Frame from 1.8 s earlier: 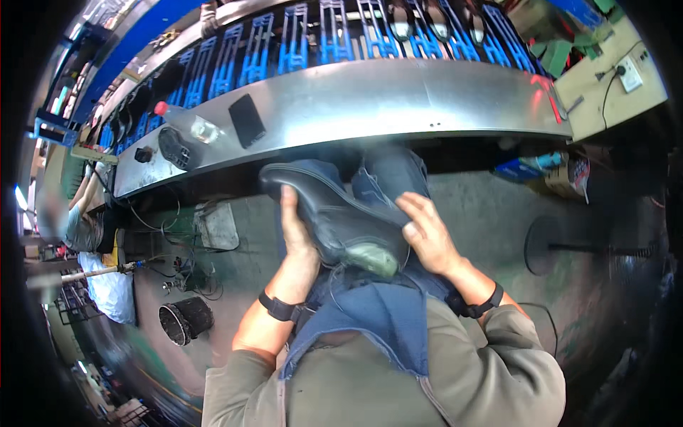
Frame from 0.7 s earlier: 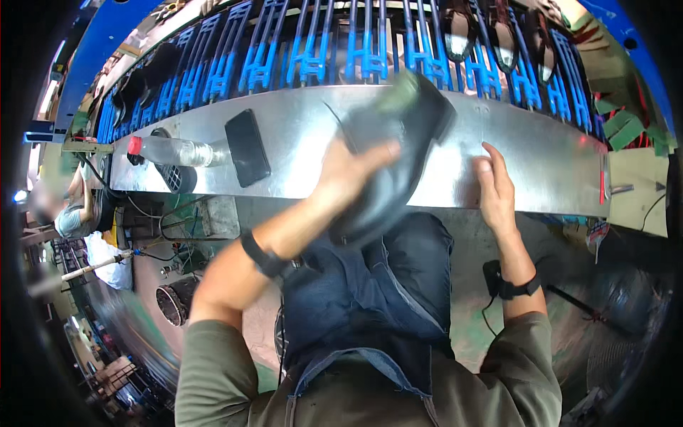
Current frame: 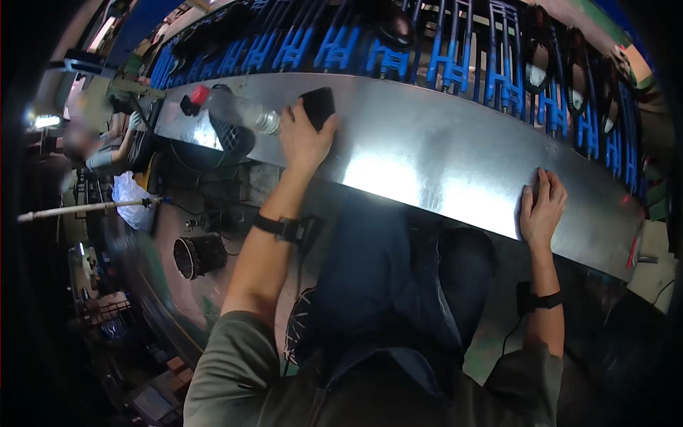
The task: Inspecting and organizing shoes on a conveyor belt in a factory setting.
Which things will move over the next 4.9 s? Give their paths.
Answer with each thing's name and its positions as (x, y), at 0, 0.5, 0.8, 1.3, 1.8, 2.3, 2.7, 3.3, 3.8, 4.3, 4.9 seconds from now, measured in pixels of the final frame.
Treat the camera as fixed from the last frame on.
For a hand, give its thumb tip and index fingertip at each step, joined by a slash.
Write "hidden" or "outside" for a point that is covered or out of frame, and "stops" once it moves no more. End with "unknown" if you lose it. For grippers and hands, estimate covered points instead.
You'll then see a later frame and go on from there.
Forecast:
black smartphone: (315, 111) (319, 125) (315, 130) stops
black leather shoe upper: (538, 48) (538, 48) (538, 48) (538, 48) (542, 120) (529, 183) (529, 175) (530, 169) (490, 366) (476, 334) (390, 377)
black rubber sole: hidden hidden hidden hidden hidden hidden hidden (569, 313) (365, 285) (352, 291) (363, 378)
left hand: (335, 114)/(300, 96) (349, 126)/(309, 101) (513, 245)/(529, 206) (518, 213)/(522, 179) (489, 153)/(488, 140) unknown
right hand: (530, 189)/(543, 170) (529, 187)/(542, 170) (532, 189)/(544, 172) (526, 111)/(549, 92) (565, 141)/(565, 123) (553, 226)/(572, 214) (549, 226)/(570, 214) (556, 223)/(575, 213) (519, 363)/(540, 342) (496, 344)/(458, 328) (420, 391)/(400, 347)

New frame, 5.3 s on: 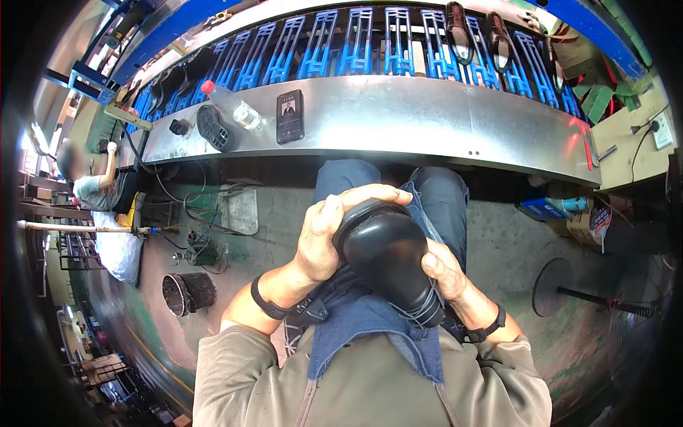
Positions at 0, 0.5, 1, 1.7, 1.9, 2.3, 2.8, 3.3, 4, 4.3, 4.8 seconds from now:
black leather shoe upper: (393, 262) (391, 260) (396, 267) (420, 252) (437, 241) (448, 238) (405, 207) (348, 225) (371, 239) (363, 241) (384, 222)
black rubber sole: (357, 213) (357, 216) (361, 229) (383, 211) (399, 210) (415, 213) (366, 196) (381, 189) (413, 240) (391, 224) (422, 200)
right hand: (424, 259)/(391, 238) (421, 258)/(391, 239) (426, 262)/(389, 243) (439, 253)/(400, 238) (455, 232)/(413, 221) (452, 224)/(421, 221) (433, 204)/(397, 199) (380, 206)/(391, 182) (393, 210)/(383, 159) (375, 249)/(387, 191) (406, 262)/(383, 242)

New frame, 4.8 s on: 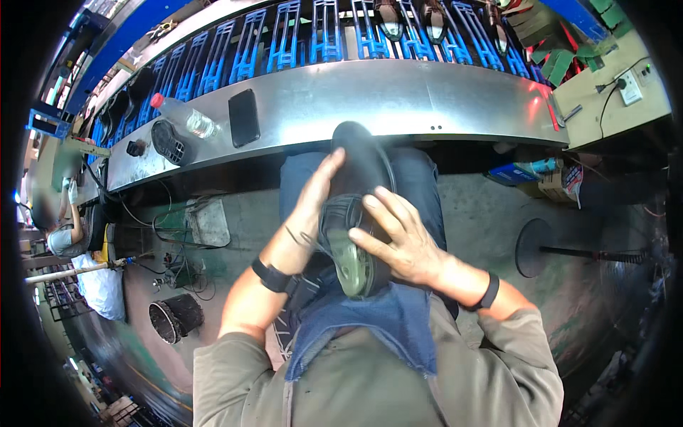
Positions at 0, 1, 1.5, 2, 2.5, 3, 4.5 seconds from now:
black leather shoe upper: (352, 210) (356, 150) (365, 147) (369, 192) (390, 216) (352, 198) (354, 204)
black rubber sole: (388, 181) (358, 170) (367, 154) (373, 193) (394, 243) (383, 171) (373, 173)
left hand: (336, 154)/(360, 159) (363, 185)/(344, 156) (370, 164)/(356, 140) (373, 204)/(364, 150) (376, 269)/(360, 191) (341, 189)/(313, 139) (358, 163)/(335, 145)
right hand: (382, 247)/(355, 231) (376, 172)/(376, 145) (376, 165)/(379, 139) (389, 195)/(360, 164) (429, 214)/(379, 198) (376, 178)/(378, 137) (362, 178)/(375, 152)

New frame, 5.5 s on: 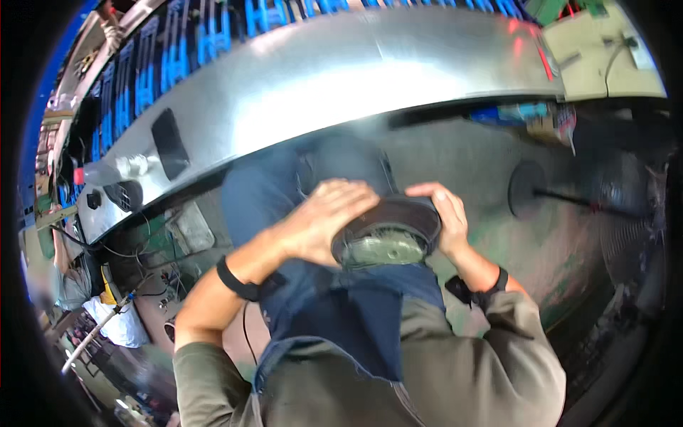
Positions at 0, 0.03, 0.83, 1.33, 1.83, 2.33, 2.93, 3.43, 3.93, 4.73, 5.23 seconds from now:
black leather shoe upper: (386, 231) (384, 221) (163, 50) (164, 32) outside hidden hidden hidden hidden hidden hidden
black rubber sole: (395, 202) (396, 192) (159, 58) hidden hidden hidden hidden hidden hidden hidden hidden
black leather shoe upper: hidden hidden outside (338, 73) (343, 67) (340, 69) (391, 265) (304, 334) (304, 353) (305, 358) (310, 349)
black rubber sole: hidden hidden hidden hidden hidden (265, 235) (258, 262) (239, 283) (254, 294) (259, 302) (266, 288)
left hand: (348, 256)/(374, 197) (348, 252)/(371, 187) (186, 64)/(167, 53) unknown
right hand: (443, 188)/(411, 191) (445, 170)/(408, 178) outside (388, 103)/(401, 75) (384, 93)/(401, 71) (389, 80)/(396, 46) (435, 219)/(364, 238) (347, 307)/(310, 284) (351, 315)/(311, 291) (353, 308)/(317, 291) (359, 298)/(320, 282)

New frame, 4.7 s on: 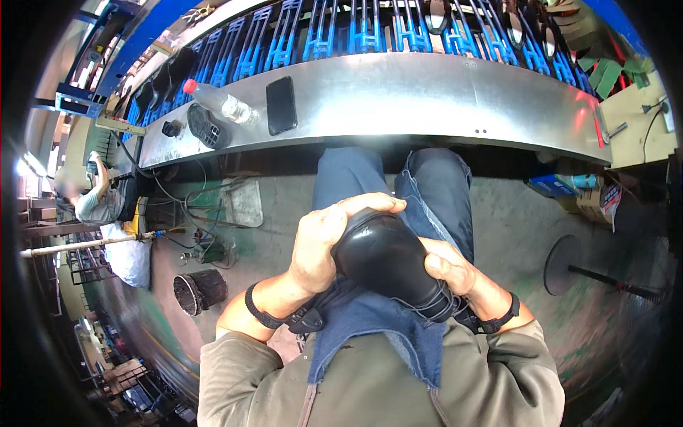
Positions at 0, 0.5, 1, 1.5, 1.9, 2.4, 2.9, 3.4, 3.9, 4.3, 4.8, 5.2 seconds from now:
black leather shoe upper: (391, 264) (399, 255) (448, 235) (448, 230) (417, 200) (349, 234) (368, 251) (362, 252) (355, 251) (377, 175) (394, 164) (396, 142)
black rubber sole: (350, 224) (360, 216) (415, 190) (424, 196) (377, 175) (386, 197) (420, 259) (398, 228) (384, 237) (364, 280) (392, 207) (396, 164)
left hand: (331, 207)/(389, 207) (383, 256)/(364, 190) (429, 245)/(406, 161) (434, 247)/(420, 159) (406, 209)/(378, 146) (312, 185)/(368, 167) (372, 195)/(356, 130) (337, 188)/(374, 168) (320, 193)/(367, 193) (323, 182)/(345, 172) (394, 219)/(380, 175) (398, 175)/(385, 154)
right hand: (425, 258)/(389, 248) (432, 252)/(393, 243) (479, 206)/(423, 208) (486, 202)/(421, 204) (446, 211)/(412, 197) (373, 224)/(401, 198) (381, 185)/(385, 156) (372, 252)/(374, 180) (408, 294)/(388, 259) (364, 223)/(357, 154) (392, 175)/(397, 140) (403, 172)/(411, 147)

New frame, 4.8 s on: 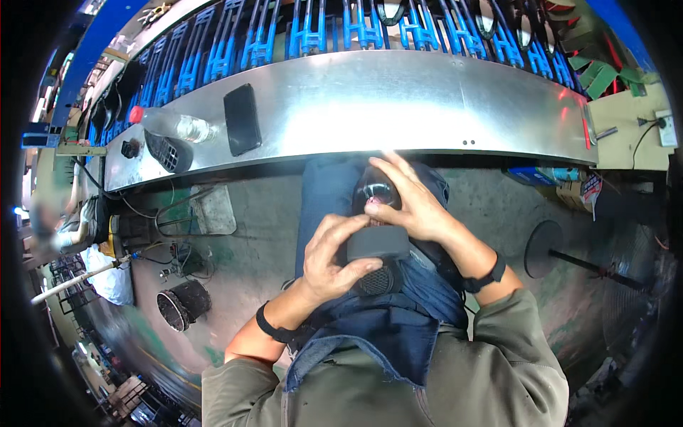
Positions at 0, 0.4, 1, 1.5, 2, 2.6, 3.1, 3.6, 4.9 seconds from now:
black leather shoe upper: (377, 197) (377, 167) (378, 159) (381, 267) (398, 249) (356, 259) (447, 261) (374, 86) hidden
black rubber sole: (378, 248) (379, 196) (379, 183) (385, 311) (394, 292) (383, 233) (461, 233) (400, 104) hidden
black leather shoe upper: (391, 10) (391, 10) (391, 10) (391, 10) (391, 10) (391, 10) (391, 10) (391, 10) (522, 78)
left hand: (380, 263)/(363, 218) (382, 209)/(365, 183) (382, 201)/(374, 166) (385, 299)/(401, 241) (384, 296)/(371, 228) (331, 226)/(357, 214) (408, 284)/(428, 236) (373, 91)/(348, 71) unknown
right hand: (374, 206)/(378, 162) (387, 206)/(395, 175) (389, 189)/(388, 159) (390, 291)/(375, 276) (487, 275)/(427, 222) (392, 282)/(396, 242) (493, 227)/(470, 230) (455, 60)/(435, 63) (476, 128)/(495, 107)

